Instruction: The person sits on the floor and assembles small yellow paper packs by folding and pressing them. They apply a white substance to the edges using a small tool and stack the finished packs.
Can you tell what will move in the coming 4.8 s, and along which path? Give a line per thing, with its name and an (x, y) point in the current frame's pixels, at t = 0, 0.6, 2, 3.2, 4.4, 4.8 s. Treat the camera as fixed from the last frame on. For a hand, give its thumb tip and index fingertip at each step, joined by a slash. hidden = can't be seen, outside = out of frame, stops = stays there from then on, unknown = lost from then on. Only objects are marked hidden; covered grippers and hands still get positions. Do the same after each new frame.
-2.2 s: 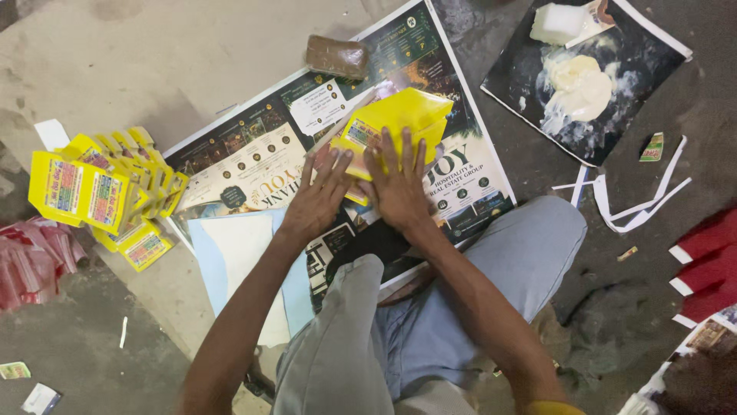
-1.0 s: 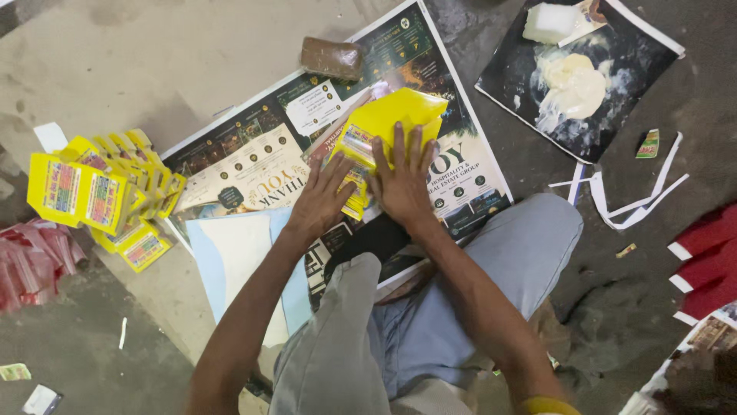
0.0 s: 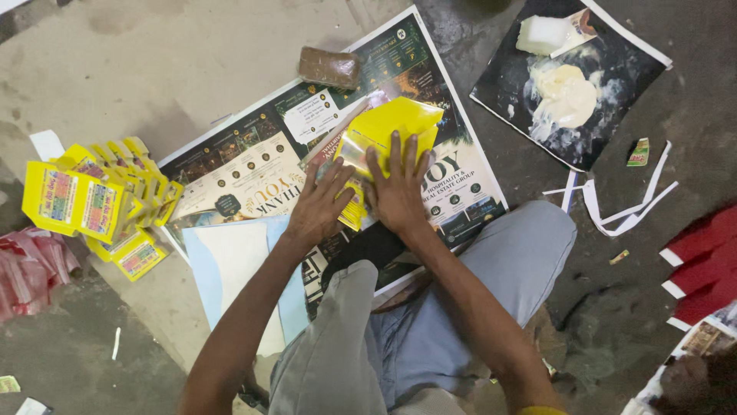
left hand: (343, 213)/(350, 187) (347, 215)/(352, 186) (344, 210)/(353, 187) (345, 225)/(351, 185) (351, 218)/(355, 184) (357, 225)/(359, 184)

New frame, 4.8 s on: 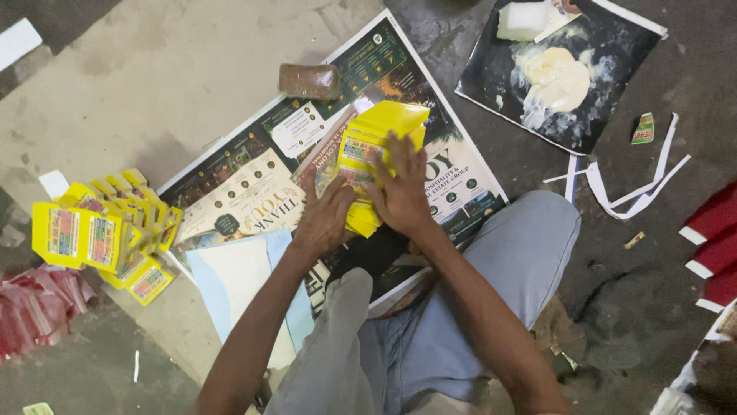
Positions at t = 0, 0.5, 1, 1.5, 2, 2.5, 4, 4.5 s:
right hand: (366, 189)/(366, 163) (367, 187)/(364, 162) (371, 185)/(373, 160) (370, 185)/(374, 150) (367, 183)/(369, 158) (379, 174)/(372, 179) (380, 185)/(385, 154) (378, 182)/(385, 151)

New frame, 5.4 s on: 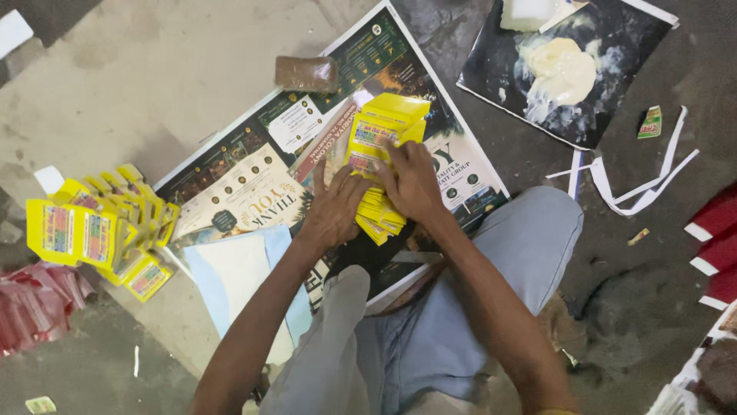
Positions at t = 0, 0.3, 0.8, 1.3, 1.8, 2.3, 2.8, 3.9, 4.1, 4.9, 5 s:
left hand: (354, 218)/(366, 183) (357, 220)/(367, 184) (365, 216)/(371, 180) (366, 215)/(370, 176) (364, 215)/(372, 179) (364, 216)/(368, 178) (368, 212)/(372, 176) (366, 211)/(374, 167) (365, 205)/(373, 164) (354, 210)/(364, 184) (350, 212)/(361, 179)
right hand: (375, 176)/(377, 152) (381, 173)/(387, 145) (382, 168)/(394, 137) (385, 167)/(393, 137) (385, 168)/(389, 139) (382, 173)/(384, 151) (381, 172)/(384, 151) (405, 174)/(422, 143) (388, 176)/(408, 139) (382, 169)/(389, 135) (375, 174)/(382, 145)

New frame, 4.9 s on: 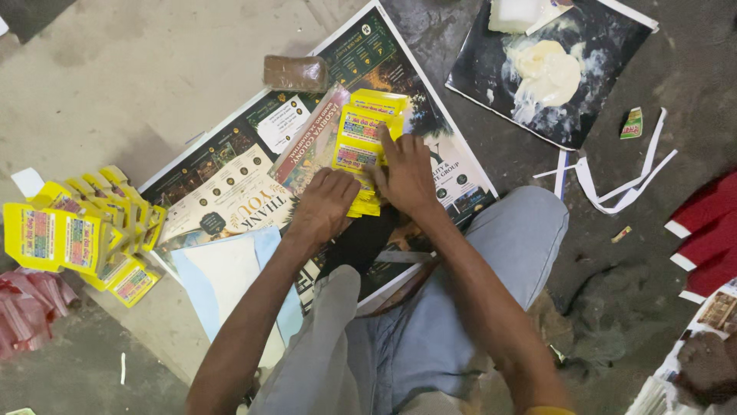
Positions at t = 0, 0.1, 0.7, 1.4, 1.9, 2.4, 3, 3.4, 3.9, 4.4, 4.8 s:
left hand: (346, 210)/(355, 184) (341, 212)/(352, 179) (341, 202)/(351, 179) (340, 205)/(351, 177) (347, 208)/(358, 170) (351, 204)/(359, 170) (356, 200)/(365, 171) (356, 207)/(361, 174) (354, 205)/(363, 178) (357, 204)/(372, 169) (361, 208)/(374, 179)
right hand: (373, 169)/(380, 135) (366, 173)/(372, 145) (361, 176)/(362, 155) (362, 169)/(365, 148) (382, 148)/(388, 118) (381, 160)/(384, 134) (374, 159)/(378, 141) (375, 176)/(372, 164) (387, 155)/(387, 137) (388, 174)/(382, 152) (430, 235)/(411, 199)

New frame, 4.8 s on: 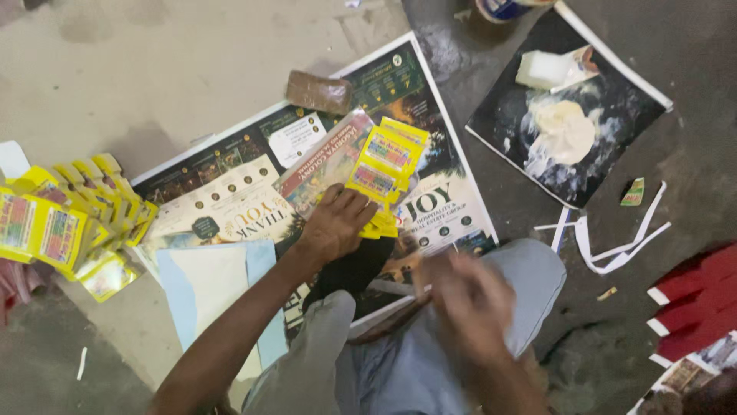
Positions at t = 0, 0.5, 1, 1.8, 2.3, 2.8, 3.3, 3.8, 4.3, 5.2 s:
stack of yellow paper packs: (381, 179) (382, 181) (384, 181) (383, 180) (370, 187) (367, 182) (364, 208) (281, 185) (285, 214) (336, 223)
reddish printed brochure: (330, 164) (330, 164) (330, 164) (330, 164) (330, 164) (330, 164) (350, 169) (358, 178) (255, 293) (223, 325)
left hand: (357, 230)/(375, 204) (357, 227)/(372, 199) (356, 221)/(369, 196) (357, 221)/(371, 197) (353, 228)/(373, 203) (354, 228)/(372, 202) (354, 227)/(375, 203) (250, 181)/(268, 166) (236, 230)/(275, 181) (317, 226)/(335, 194)
right hand: (433, 285)/(418, 246) (390, 197)/(388, 176) (387, 190)/(388, 170) (379, 198)/(377, 186) (394, 184)/(395, 170) (399, 155)/(400, 144) (405, 182)/(398, 170) (412, 182)/(409, 165) (335, 245)/(333, 233) (368, 224)/(370, 202)

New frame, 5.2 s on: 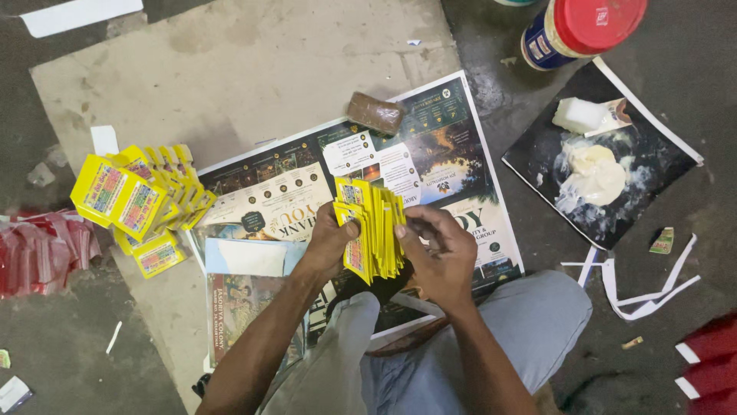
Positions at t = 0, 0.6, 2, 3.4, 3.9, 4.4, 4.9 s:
stack of yellow paper packs: (371, 228) (383, 213) (386, 207) (402, 209) (395, 207) (390, 217) (380, 219)
left hand: (354, 227)/(371, 204) (390, 212)/(381, 194) (379, 185)/(383, 179) (388, 196)/(389, 162) (379, 185)/(388, 182) (374, 198)/(384, 190) (377, 198)/(380, 193)
right hand: (402, 232)/(406, 211) (416, 245)/(429, 199) (367, 237)/(392, 185) (397, 222)/(434, 186) (356, 248)/(392, 199) (404, 232)/(417, 199) (374, 240)/(388, 199)

